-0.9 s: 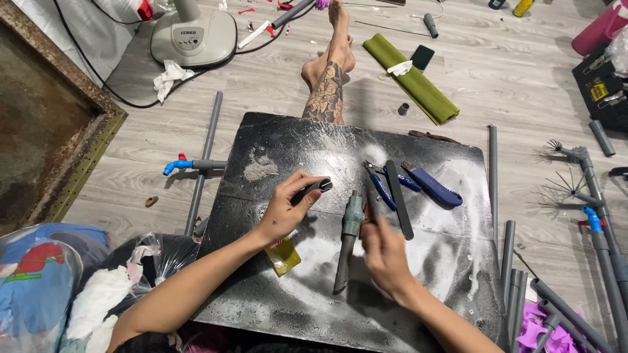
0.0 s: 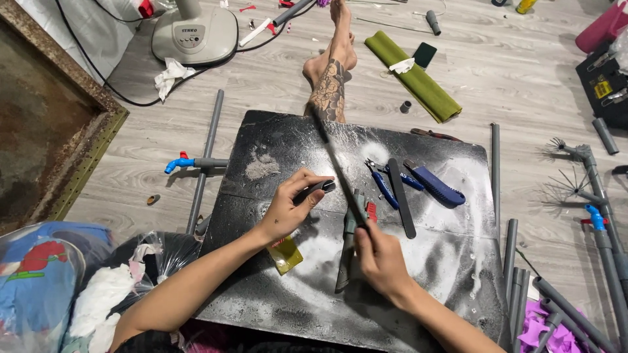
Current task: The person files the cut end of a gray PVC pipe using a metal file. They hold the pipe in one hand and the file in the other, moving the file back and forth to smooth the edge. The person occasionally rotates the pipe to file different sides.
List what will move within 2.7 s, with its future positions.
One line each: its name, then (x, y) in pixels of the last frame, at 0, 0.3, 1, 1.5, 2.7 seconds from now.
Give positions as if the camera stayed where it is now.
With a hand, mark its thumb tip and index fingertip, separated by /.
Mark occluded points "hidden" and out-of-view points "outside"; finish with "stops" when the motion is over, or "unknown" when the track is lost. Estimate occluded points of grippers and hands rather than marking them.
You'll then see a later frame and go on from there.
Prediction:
long flat metal file: (338, 167) (328, 173) (330, 174) (362, 153) (330, 171)
left hand: (325, 194)/(333, 183) (326, 194)/(332, 183) (325, 197)/(330, 188) (324, 190)/(332, 174) (325, 194)/(320, 173)
right hand: (353, 234)/(350, 241) (358, 230)/(355, 236) (352, 234)/(348, 239) (372, 218)/(360, 230) (348, 234)/(344, 239)

